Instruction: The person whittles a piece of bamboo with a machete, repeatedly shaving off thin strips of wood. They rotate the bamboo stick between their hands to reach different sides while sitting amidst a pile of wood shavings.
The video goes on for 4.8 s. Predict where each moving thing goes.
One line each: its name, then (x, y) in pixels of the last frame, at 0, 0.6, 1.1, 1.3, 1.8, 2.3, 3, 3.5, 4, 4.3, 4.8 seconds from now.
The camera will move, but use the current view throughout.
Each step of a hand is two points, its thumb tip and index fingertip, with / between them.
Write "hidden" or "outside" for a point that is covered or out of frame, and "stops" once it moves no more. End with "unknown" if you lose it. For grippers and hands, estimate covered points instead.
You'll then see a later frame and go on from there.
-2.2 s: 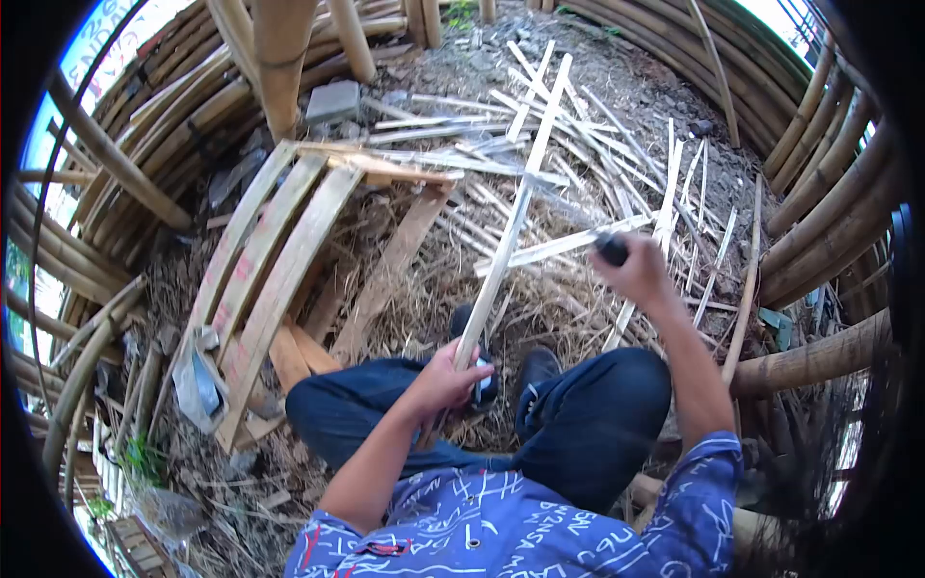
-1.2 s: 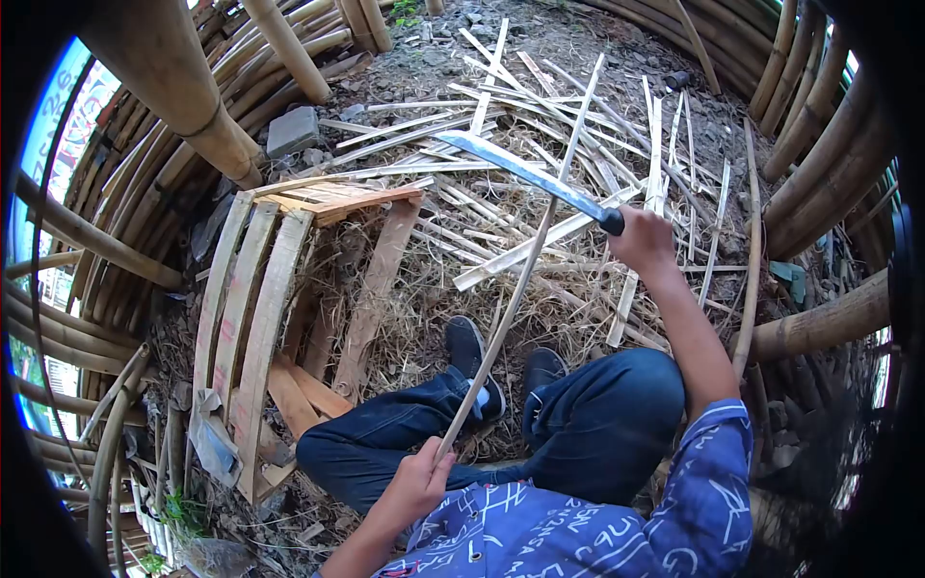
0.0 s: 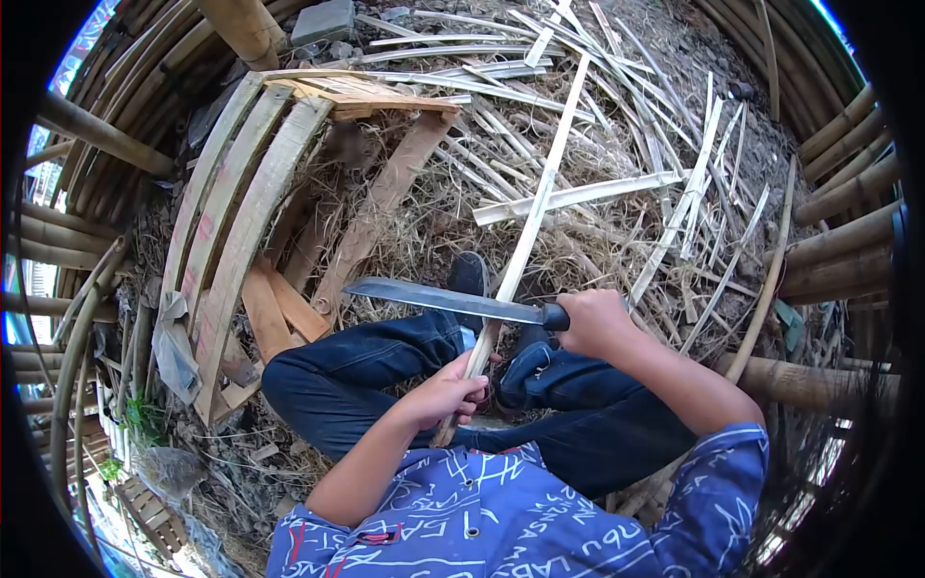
long pale bamboo strip: (528, 238) (539, 237) (533, 240) (536, 253) (528, 257) (534, 255) (531, 261) (535, 257) (530, 272) (526, 271) (517, 272)
black-handled machete: (477, 305) (476, 319) (501, 261) (564, 206) (499, 245) (538, 220) (504, 235) (465, 315) (524, 234) (550, 219) (436, 324)
left hand: (487, 377)/(499, 360) (485, 370)/(481, 375) (477, 379)/(475, 382) (473, 399)/(471, 401) (456, 404)/(449, 407) (453, 405)/(447, 412) (446, 405)/(448, 418) (463, 395)/(463, 407) (450, 416)/(451, 428) (439, 415)/(438, 427) (473, 403)/(463, 400)
right hand: (559, 325)/(570, 314) (558, 335)/(563, 318) (580, 295)/(587, 277) (617, 250)/(627, 244) (576, 284)/(579, 272) (598, 257)/(603, 249) (563, 283)/(561, 274) (543, 340)/(546, 327) (583, 284)/(586, 273) (596, 273)/(601, 267) (515, 363)/(518, 352)

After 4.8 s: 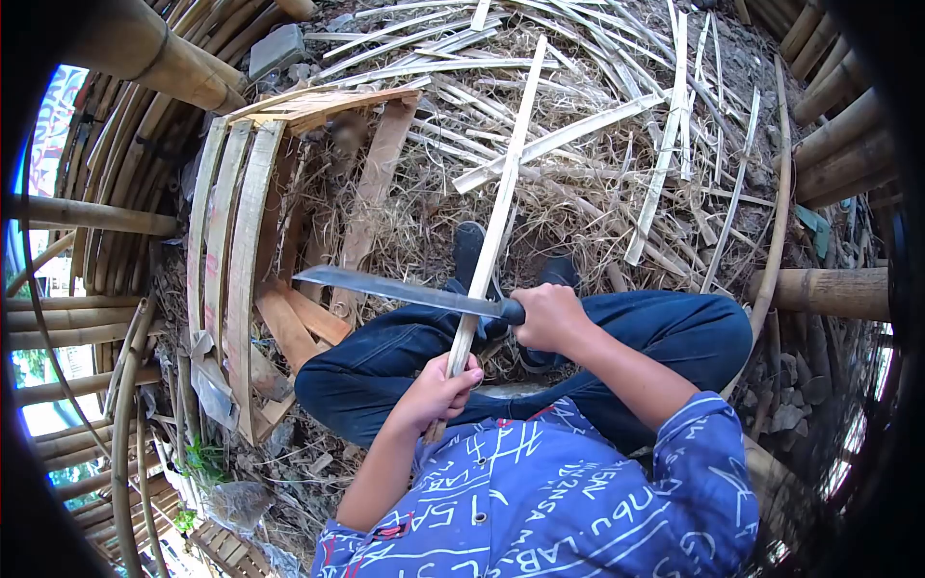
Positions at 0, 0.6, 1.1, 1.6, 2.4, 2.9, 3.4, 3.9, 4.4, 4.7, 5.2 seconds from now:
black-handled machete: (434, 298) (489, 197) (494, 173) (498, 166) (477, 225) (500, 182) (533, 149) (482, 208) (514, 169) (478, 234) (479, 204)
left hand: (481, 368)/(472, 367) (473, 370)/(468, 372) (469, 371)/(462, 375) (461, 380)/(463, 378) unknown
right hand: (520, 319)/(522, 308) (555, 229)/(559, 218) (555, 202)/(559, 190) (553, 201)/(555, 192) (555, 261)/(556, 250) (563, 216)/(566, 204) (582, 193)/(587, 183) (556, 229)/(558, 217) (583, 212)/(584, 202) (551, 252)/(551, 237) (553, 248)/(553, 237)

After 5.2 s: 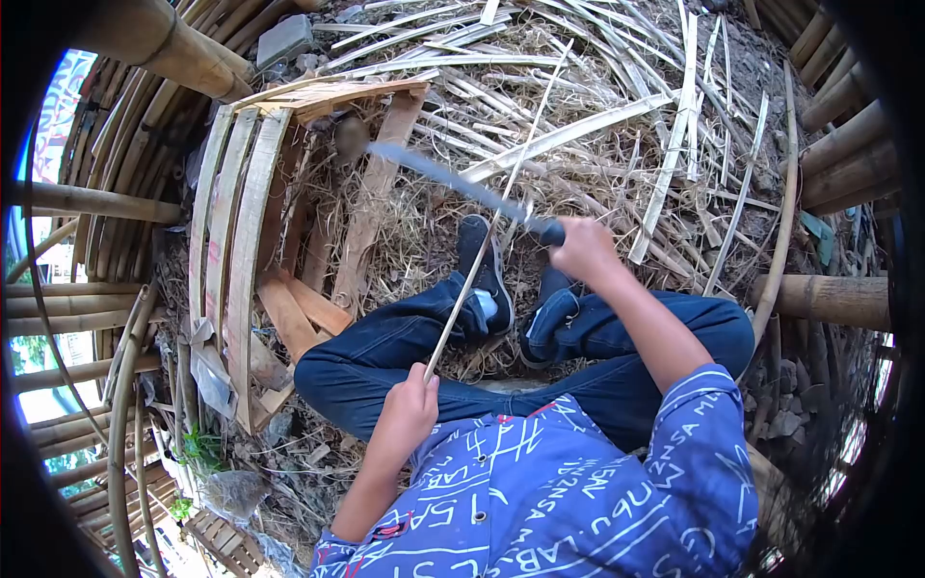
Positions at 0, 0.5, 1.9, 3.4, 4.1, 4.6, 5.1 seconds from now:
black-handled machete: (484, 197) (444, 301) (443, 305) (520, 179) (515, 171) (519, 169) (575, 158)
left hand: (435, 374)/(426, 379) (441, 373)/(435, 379) (445, 362)/(440, 366) (453, 381)/(453, 391) (424, 374)/(423, 382) (423, 384)/(420, 396) (438, 388)/(438, 410)
right hand: (558, 243)/(558, 232) (526, 305)/(526, 289) (522, 308)/(525, 291) (582, 210)/(585, 199) (582, 208)/(585, 197) (579, 204)/(580, 192) (627, 198)/(633, 192)

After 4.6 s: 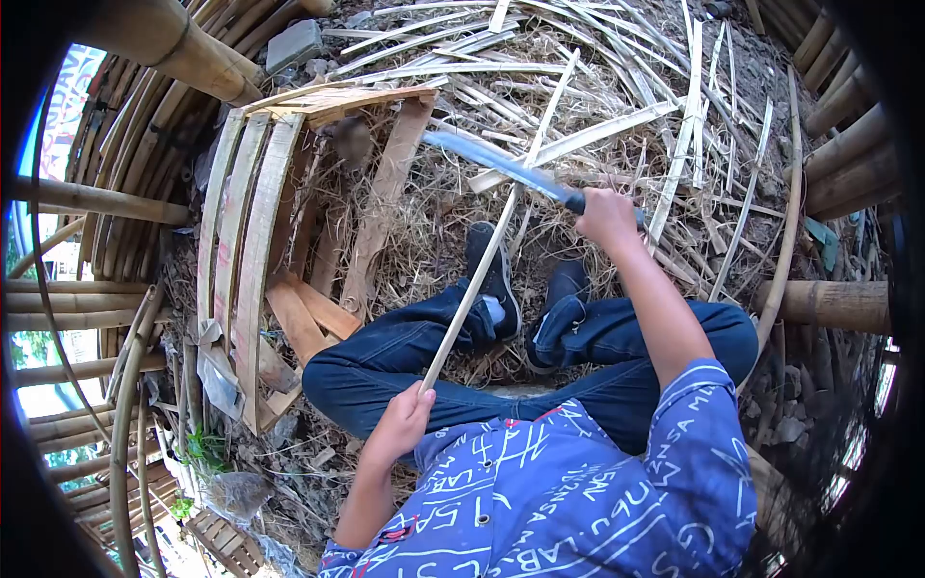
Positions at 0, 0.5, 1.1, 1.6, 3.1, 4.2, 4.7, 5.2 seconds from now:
long pale bamboo strip: (503, 221) (521, 227) (521, 213) (512, 194) (548, 55) (503, 163) (517, 222) (503, 254)
black-handled machete: (528, 176) (582, 166) (606, 152) (639, 122) outside (540, 165) (512, 246) (533, 237)
left hand: (431, 388)/(428, 400) (446, 392)/(445, 413) (438, 372)/(428, 394) (403, 371)/(394, 380) (427, 332)/(421, 344) (446, 368)/(404, 364) (429, 368)/(422, 378) (420, 381)/(420, 392)
right hand: (587, 211)/(588, 200) (634, 205)/(640, 199) (658, 166)/(655, 152) (685, 149)/(687, 136) (646, 73)/(654, 75) (612, 253)/(587, 292) (556, 289)/(545, 329) (553, 271)/(557, 277)

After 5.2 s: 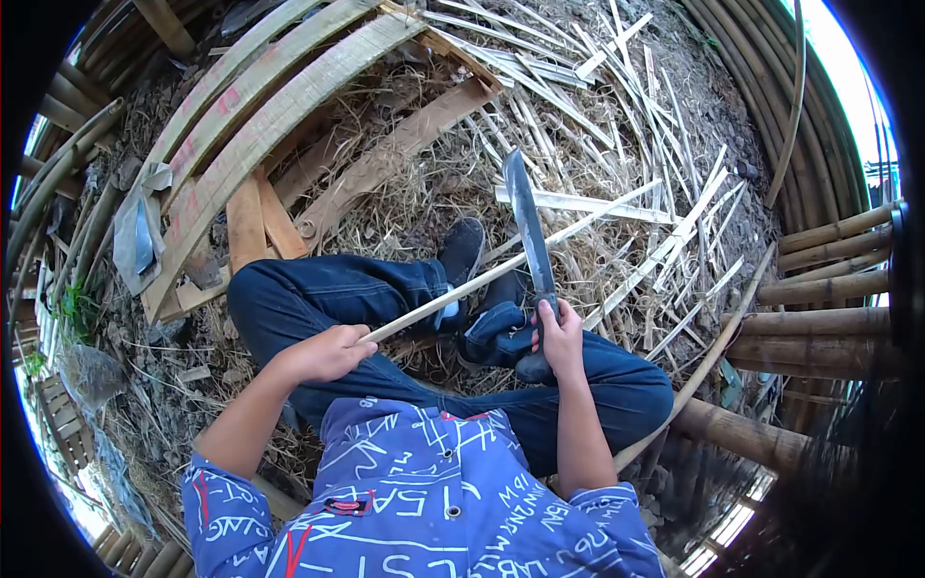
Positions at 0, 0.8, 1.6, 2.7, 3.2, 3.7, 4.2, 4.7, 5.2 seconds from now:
long pale bamboo strip: (515, 262) (506, 261) (498, 268) (498, 268) (488, 270) (481, 268) stops
black-handled machete: (538, 260) (532, 268) (516, 267) (501, 281) (468, 291) (491, 294) (513, 285) (483, 295) (484, 293)
left hand: (376, 342)/(365, 353) (374, 340)/(356, 353) (377, 337)/(359, 347) (398, 328)/(379, 337) (381, 328)/(365, 335) (360, 326)/(348, 318) (365, 315)/(355, 310) (378, 311)/(369, 306) (378, 305)/(371, 297)
right hand: (541, 297)/(538, 303) (540, 294)/(530, 307) (524, 299)/(517, 312) (509, 317)/(500, 330) (485, 318)/(478, 333) (502, 322)/(495, 336) (521, 316)/(511, 329) (504, 327)/(493, 339) (506, 322)/(491, 338)

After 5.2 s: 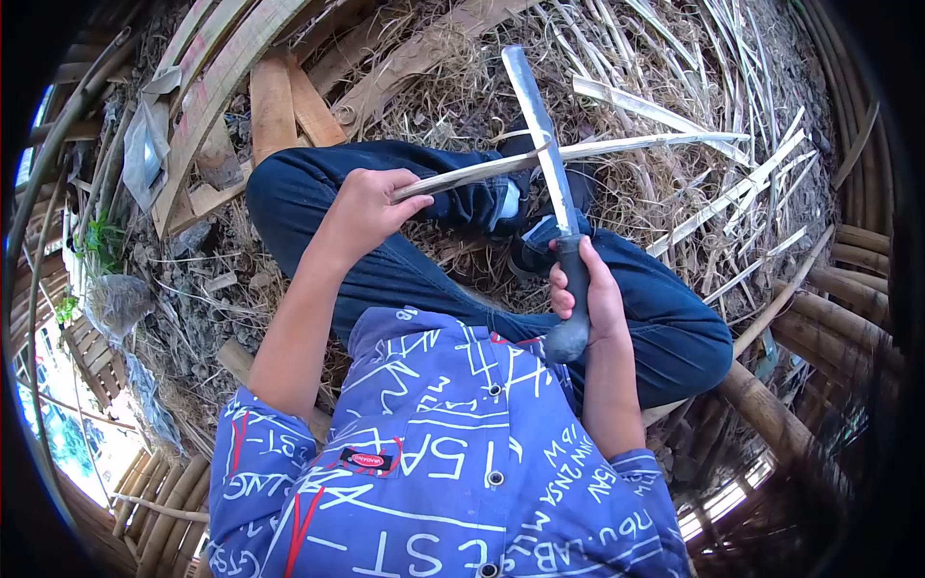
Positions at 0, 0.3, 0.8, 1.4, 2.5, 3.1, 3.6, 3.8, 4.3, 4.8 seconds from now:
long pale bamboo strip: (556, 155) (559, 154) (547, 149) (545, 148) (550, 138) (574, 170) (583, 185) (594, 186) (605, 199) (594, 202)
black-handled machete: (559, 195) (569, 199) (608, 198) (563, 201) (583, 202) (608, 277) (517, 216) (499, 221) (499, 221) (601, 174)
left hand: (427, 197)/(418, 187) (428, 199)/(418, 191) (393, 188)/(402, 177) (404, 184)/(408, 177) (420, 165)/(419, 166) (410, 222)/(411, 220) (413, 255)/(404, 248) (433, 268)/(436, 265) (472, 266)/(456, 275) (443, 281)/(427, 294)
right hand: (583, 234)/(562, 250) (576, 238)/(564, 248) (617, 233)/(604, 250) (582, 249)/(568, 264) (596, 251)/(580, 265) (602, 292)/(626, 265) (577, 292)/(584, 255) (557, 293)/(567, 254) (536, 283)/(559, 265) (628, 243)/(638, 244)

